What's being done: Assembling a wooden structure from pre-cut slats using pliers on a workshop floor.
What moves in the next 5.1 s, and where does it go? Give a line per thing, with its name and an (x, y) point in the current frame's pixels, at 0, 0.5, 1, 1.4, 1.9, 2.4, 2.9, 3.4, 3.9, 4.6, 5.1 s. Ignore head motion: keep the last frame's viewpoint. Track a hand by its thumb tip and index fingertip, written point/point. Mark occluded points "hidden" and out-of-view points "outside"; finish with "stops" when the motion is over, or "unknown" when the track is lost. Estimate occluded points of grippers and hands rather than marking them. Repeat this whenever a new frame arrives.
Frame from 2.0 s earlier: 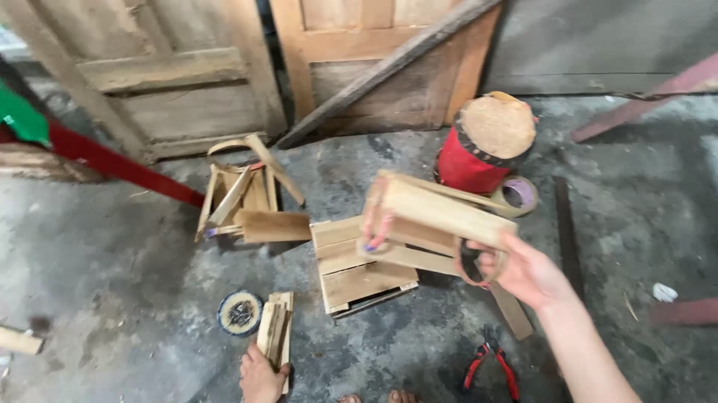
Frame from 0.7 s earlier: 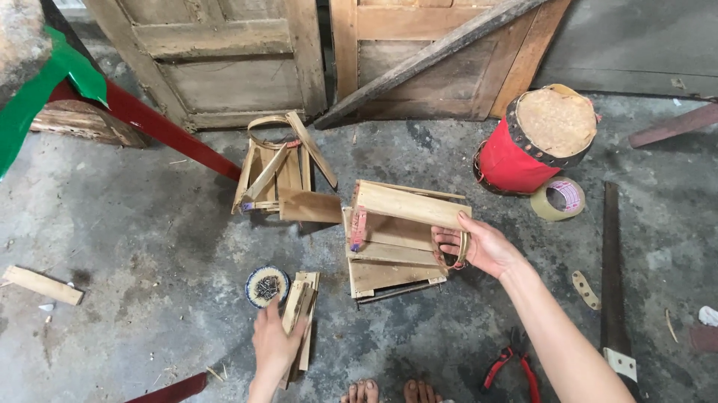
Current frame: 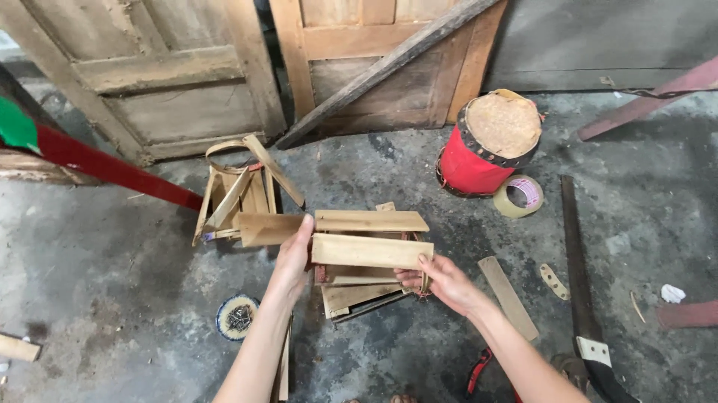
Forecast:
wooden slat and hoop assembly: (370, 249) (372, 255) (374, 268) (374, 273) (374, 269) (382, 223) (370, 240) (365, 239) (349, 233) (347, 220) (343, 227)
left hand: (310, 214)/(315, 226) (319, 242)/(321, 242) (319, 267)/(329, 261) (316, 272)/(327, 269) (323, 260)/(329, 256) (331, 264)/(337, 251) (330, 255)/(338, 251) (324, 251)/(343, 250) (313, 248)/(327, 245) (318, 231)/(325, 228) (310, 234)/(314, 229)
right hand: (422, 256)/(406, 258) (437, 222)/(422, 236) (433, 250)/(423, 254) (428, 250)/(419, 257) (426, 245)/(420, 254) (409, 267)/(396, 244) (365, 312)/(363, 260) (358, 316)/(354, 267) (373, 304)/(359, 268) (368, 270)/(356, 261) (362, 276)/(358, 268)

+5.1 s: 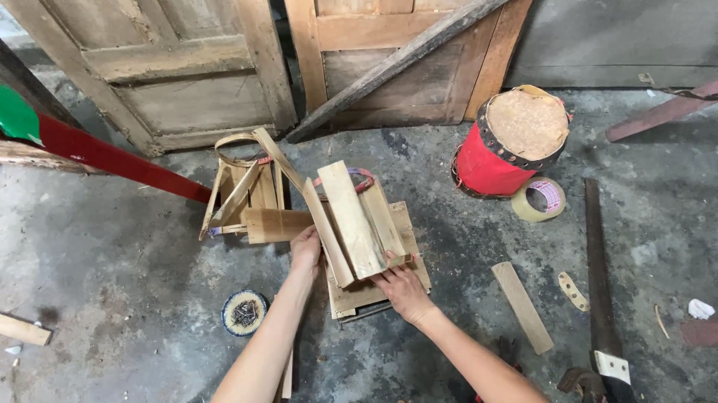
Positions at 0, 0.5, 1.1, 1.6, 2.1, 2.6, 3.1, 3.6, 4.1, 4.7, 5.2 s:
wooden slat and hoop assembly: (353, 224) (357, 227) (355, 226) (352, 224) (354, 222) (362, 200) (364, 197) (364, 198) (364, 199) (354, 198) (356, 200)
left hand: (318, 229)/(323, 224) (322, 234)/(314, 230) (359, 285)/(352, 278) (354, 277)/(352, 273) (356, 279)/(356, 276) (358, 257)/(356, 257) (360, 257)/(356, 256) (363, 261)/(355, 253) (361, 262)/(352, 257) (368, 250)/(341, 251) (369, 251)/(346, 254)
right hand: (371, 278)/(367, 270) (381, 279)/(369, 268) (389, 268)/(382, 241) (379, 274)/(379, 244) (382, 271)/(378, 253) (381, 257)/(381, 249) (378, 252)/(382, 253) (379, 246)/(385, 246) (386, 249)/(387, 241) (518, 343)/(523, 326) (530, 386)/(539, 377)

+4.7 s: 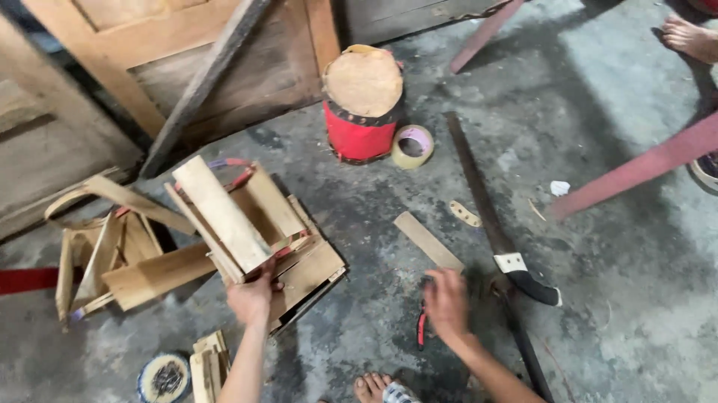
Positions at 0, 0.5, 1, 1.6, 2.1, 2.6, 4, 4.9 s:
red-handled pliers: (424, 317) (436, 307) (434, 313) (275, 283) (286, 278) (282, 275) (285, 274) (279, 277)
left hand: (268, 263)/(245, 275) (269, 264)/(248, 277) (271, 268)/(266, 277) (269, 274)/(257, 277) (267, 275)/(254, 273) stops
right hand: (429, 289)/(427, 273) (458, 319)/(462, 308) (430, 331)/(445, 303) (298, 294)/(284, 259) (308, 287)/(292, 258) (296, 288)/(293, 250) (303, 290)/(298, 256) (297, 287)/(289, 255)

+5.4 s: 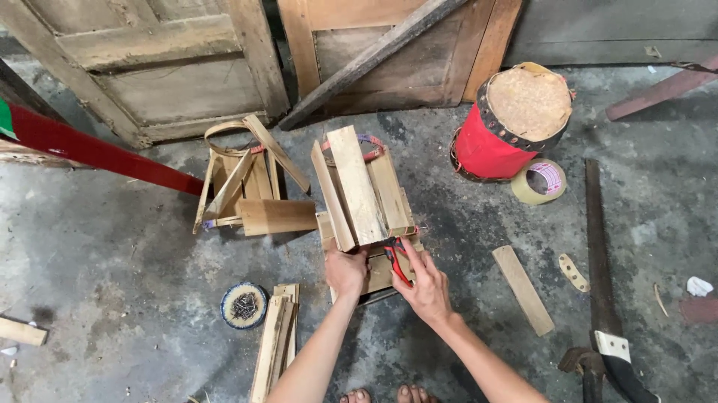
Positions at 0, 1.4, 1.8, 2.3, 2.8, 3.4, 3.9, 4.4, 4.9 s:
red-handled pliers: (397, 261) (395, 261) (395, 262) (397, 262) (395, 265) (413, 287) (500, 345) stops
left hand: (361, 253)/(346, 244) (360, 251)/(347, 244) (360, 251)/(348, 245) (362, 248)/(348, 246) (362, 250)/(348, 246) (363, 247)/(343, 244) (362, 241)/(361, 253) (362, 241)/(349, 247) (355, 228)/(330, 217)
right hand: (391, 272)/(399, 238) (392, 277)/(398, 243) (390, 276)/(398, 241) (390, 276)/(400, 242) (392, 275)/(400, 239) (414, 303)/(422, 267) (455, 300)/(467, 272) (385, 238)/(407, 226) (391, 225)/(400, 220)

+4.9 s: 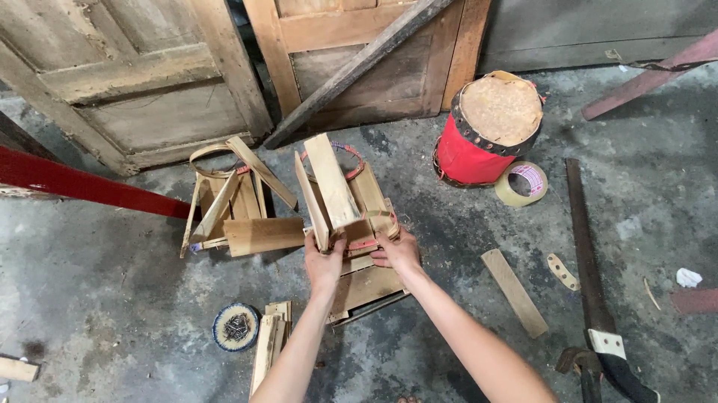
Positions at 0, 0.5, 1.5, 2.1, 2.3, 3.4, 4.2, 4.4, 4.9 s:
wooden slat and hoop assembly: (342, 196) (345, 194) (349, 195) (354, 197) (359, 210) (362, 216) (368, 213) (374, 211) (367, 222)
left hand: (343, 239)/(318, 230) (341, 238)/(319, 225) (339, 243)/(318, 221) (333, 241)/(318, 210) (328, 237)/(321, 205) (322, 252)/(301, 242) (322, 263)/(315, 249) (312, 245)/(307, 227) (310, 244)/(307, 237)
right hand: (379, 233)/(388, 229) (364, 250)/(373, 245) (414, 215)/(394, 218) (386, 245)/(387, 232) (374, 259)/(374, 241) (406, 215)/(400, 207) (407, 227)/(405, 229) (404, 247)/(403, 246) (398, 253)/(398, 250)

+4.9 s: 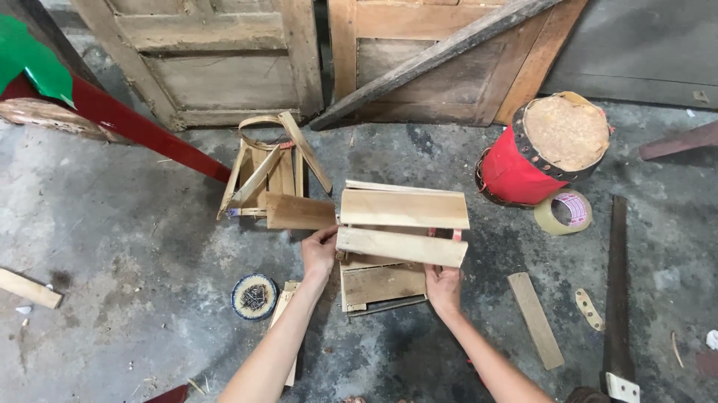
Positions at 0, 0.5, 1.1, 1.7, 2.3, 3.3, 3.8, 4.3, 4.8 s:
wooden slat and hoop assembly: (402, 226) (397, 240) (402, 234) (406, 242) stops
narrow pale wooden slat: (279, 310) (279, 310) (279, 310) (279, 310) (267, 325) (224, 358) (218, 355) stops
wide brown wooden slat: hidden hidden hidden (278, 339) (278, 339) (278, 339) (271, 335) (212, 351) (212, 351)
left hand: (340, 237)/(339, 229) (337, 240)/(336, 233) (342, 235)/(338, 228) (275, 317)/(272, 305) (272, 359)/(258, 334) (222, 390)/(211, 373) (278, 367)/(254, 345) (252, 362)/(227, 345) (282, 367)/(260, 339)

